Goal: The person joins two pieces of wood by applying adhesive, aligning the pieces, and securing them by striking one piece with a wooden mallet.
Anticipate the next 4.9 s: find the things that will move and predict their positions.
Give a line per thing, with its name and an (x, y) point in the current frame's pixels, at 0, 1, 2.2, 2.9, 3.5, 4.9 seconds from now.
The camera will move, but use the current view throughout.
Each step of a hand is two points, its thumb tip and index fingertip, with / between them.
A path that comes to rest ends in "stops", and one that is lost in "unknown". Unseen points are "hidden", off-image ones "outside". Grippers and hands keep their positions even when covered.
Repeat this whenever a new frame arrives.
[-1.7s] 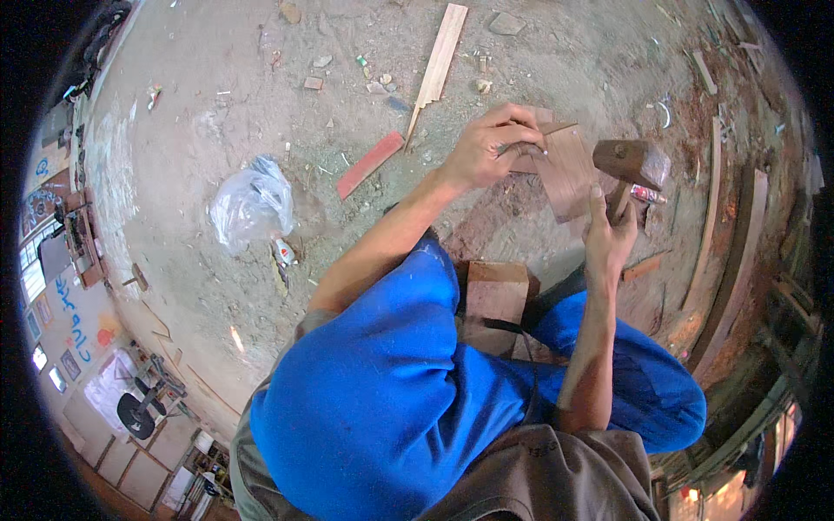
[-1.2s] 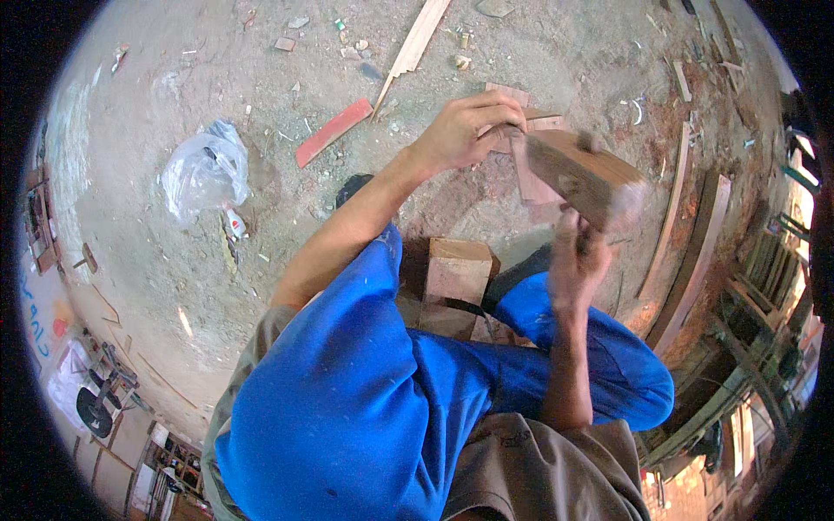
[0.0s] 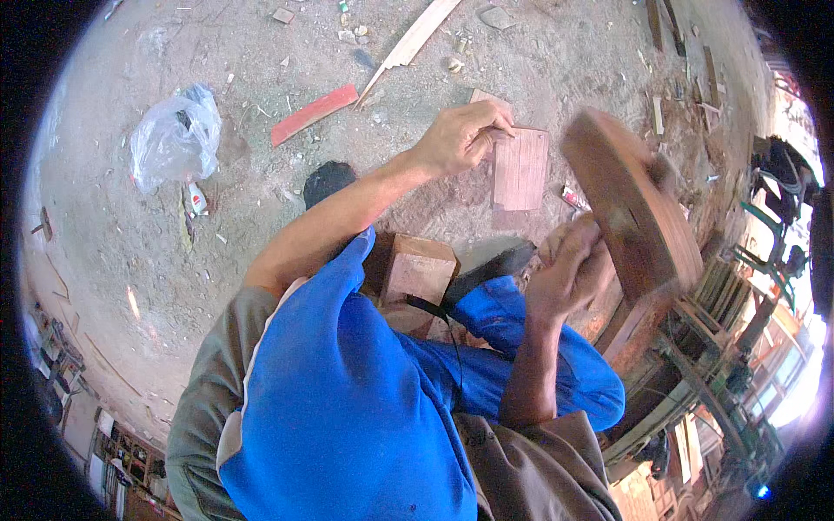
wooden mallet: (631, 208) (575, 189) (574, 151) (619, 131) (595, 112) (645, 133)
left hand: (499, 136)/(508, 130) (505, 145)/(509, 135) (517, 122)/(522, 111) (534, 112)/(531, 110) (538, 114)/(535, 110) (547, 121)/(542, 117)
right hand: (561, 214)/(552, 220) (547, 212)/(539, 224) (544, 169)/(529, 178) (591, 164)/(576, 171) (587, 151)/(572, 158) (605, 151)/(586, 176)

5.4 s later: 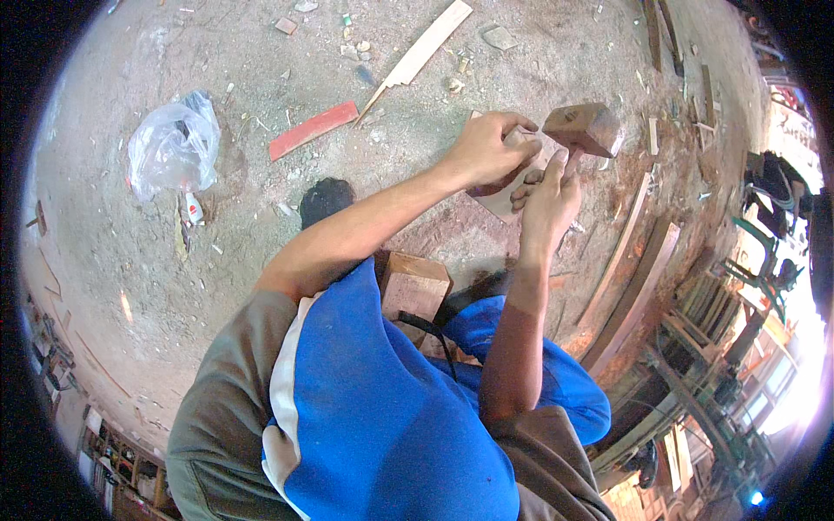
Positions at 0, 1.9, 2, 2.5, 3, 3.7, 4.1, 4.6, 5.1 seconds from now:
wooden mallet: (581, 132) (681, 175) (694, 243) (634, 157) (644, 220) (612, 179) (622, 211) (605, 210) (631, 254)
joined wooden block with a dark edge: (511, 182) (521, 173) (522, 174) (519, 175) (517, 175) (518, 179) (519, 175) (523, 175) (546, 187)
left hand: (536, 146)/(529, 127) (534, 130)/(535, 124) (537, 127)/(543, 124) (536, 117)/(528, 130) (535, 124)/(529, 136) (540, 158)/(554, 138) (544, 141)/(551, 134) (550, 150)/(561, 139) (540, 171)/(551, 146)
right hand: (561, 153)/(546, 162) (625, 206)/(621, 190) (650, 227)/(632, 198) (589, 179)/(571, 209) (610, 231)/(586, 244) (589, 188)/(576, 172) (597, 220)/(563, 219) (585, 222)/(558, 205) (619, 250)/(597, 232)

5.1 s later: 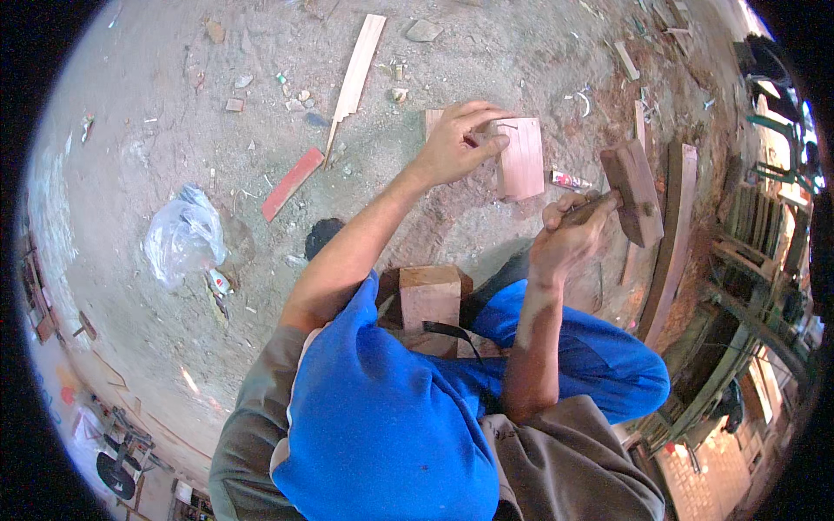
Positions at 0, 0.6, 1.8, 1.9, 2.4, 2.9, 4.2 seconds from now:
wooden mallet: (631, 195) (605, 159) (599, 160) (535, 132) (565, 135) (582, 146) (568, 142)
joined wooden block with a dark edge: (519, 158) (512, 142) (506, 150) (503, 158) (511, 147) (508, 157) (495, 151)
small metal nail: (507, 126) (485, 108) (488, 113) (489, 113) (490, 112) hidden hidden
left hand: (505, 144)/(508, 114) (487, 130)/(490, 104) (490, 126)/(494, 109) (491, 126)/(493, 110) (494, 121)/(490, 112) (508, 129)/(502, 112) (486, 108)/(494, 103)
right hand: (615, 196)/(586, 185) (592, 179)/(560, 190) (584, 172)/(549, 182) (534, 160)/(513, 190) (560, 156)/(528, 173) (563, 162)/(554, 160) (538, 157)/(537, 154)

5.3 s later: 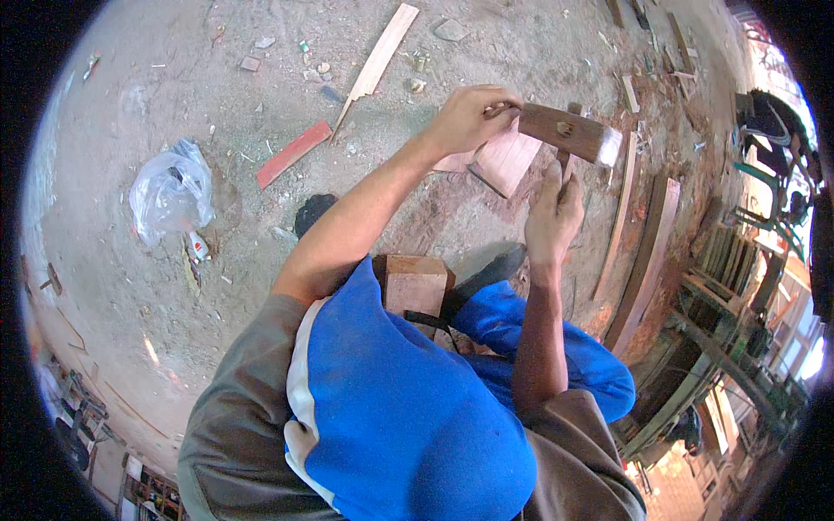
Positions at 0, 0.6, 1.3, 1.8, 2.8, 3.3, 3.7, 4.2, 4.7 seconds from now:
wooden mallet: (568, 135) (594, 121) (615, 144) (546, 124) (610, 157) (594, 142) (560, 144) (556, 128) (579, 140)
joined wooden block with a dark edge: (506, 158) (506, 149) (508, 159) (479, 162) (500, 140) (495, 145) (496, 147) (497, 163) (508, 156)
left hand: (512, 114)/(521, 103) (511, 107)/(510, 98) (523, 120)/(523, 110) (504, 117)/(495, 119) (495, 106)/(491, 116) (501, 107)/(499, 107) (499, 118)/(500, 114) (512, 136)/(506, 117) (512, 118)/(510, 114)
right hand: (557, 171)/(557, 167) (569, 154)/(569, 149) (574, 167)/(572, 162) (522, 151)/(532, 150) (579, 176)/(583, 165) (568, 177)/(567, 166) (549, 179)/(557, 166) (532, 151)/(538, 166) (570, 166)/(549, 174)

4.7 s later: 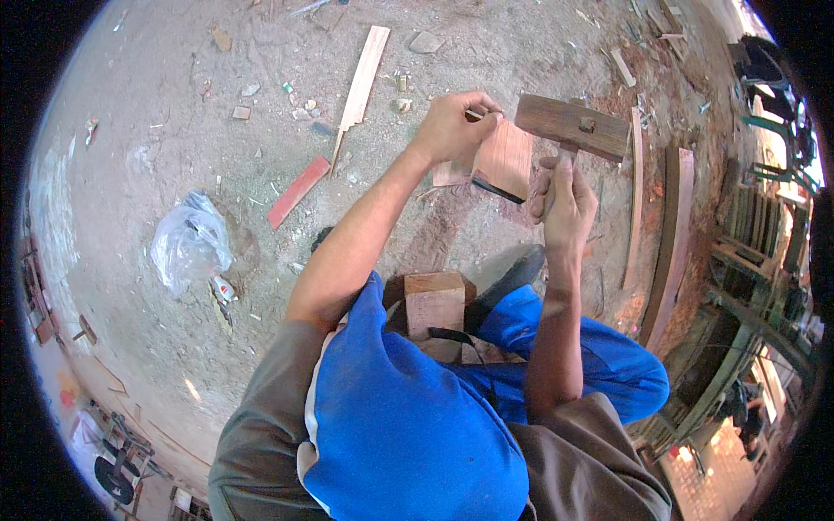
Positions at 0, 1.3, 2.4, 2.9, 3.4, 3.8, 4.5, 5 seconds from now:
wooden mallet: (569, 129) (588, 158) (587, 160) (595, 165) (579, 168) (584, 136) (519, 135) (587, 151)
joined wooden block with a dark edge: (503, 159) (522, 194) (523, 185) (525, 176) (529, 186) (515, 161) (491, 149) (495, 141)
left hand: (499, 119)/(497, 116) (509, 158)/(513, 157) (501, 145)/(509, 144) (500, 137)/(505, 142) (511, 151)/(516, 144) (481, 152)/(491, 145) (462, 126)/(462, 109) (466, 124)/(465, 114)
right hand: (565, 158)/(546, 170) (588, 185)/(570, 182) (587, 185)/(568, 180) (581, 189)/(564, 184) (565, 192)/(564, 186) (564, 164)/(573, 152) (513, 175)/(519, 167) (567, 163)/(545, 172)

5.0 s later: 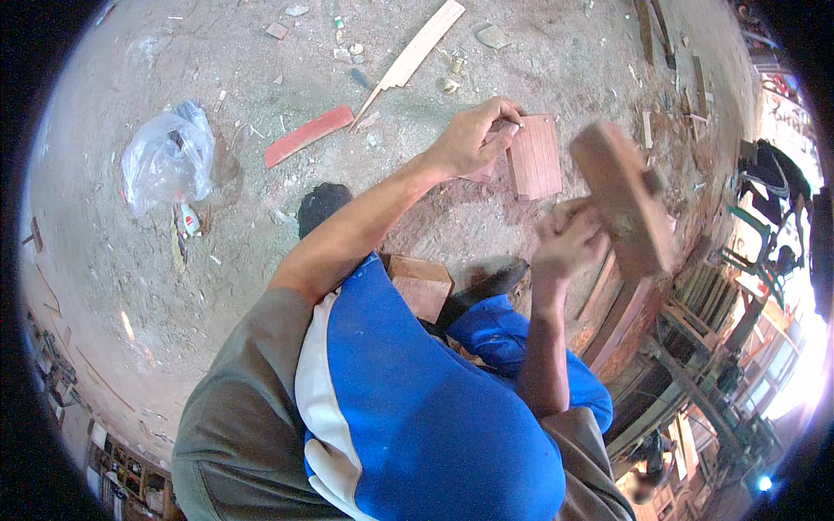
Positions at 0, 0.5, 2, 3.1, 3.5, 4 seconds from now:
wooden mallet: (622, 202) (617, 170) (564, 129) (644, 195) (665, 190) (756, 266)
joined wooden block with a dark edge: (533, 156) (532, 159) (518, 154) (486, 143) (494, 152) (487, 154)
left hand: (514, 131)/(514, 120) (511, 128)/(510, 116) (523, 93)/(524, 106) (512, 124)/(511, 146) (525, 129)/(511, 153) (524, 136)/(513, 143)
right hand: (603, 205)/(577, 204) (590, 190)/(576, 194) (559, 158)/(562, 165) (622, 211)/(598, 219) (650, 225)/(635, 220) (708, 272)/(694, 246)

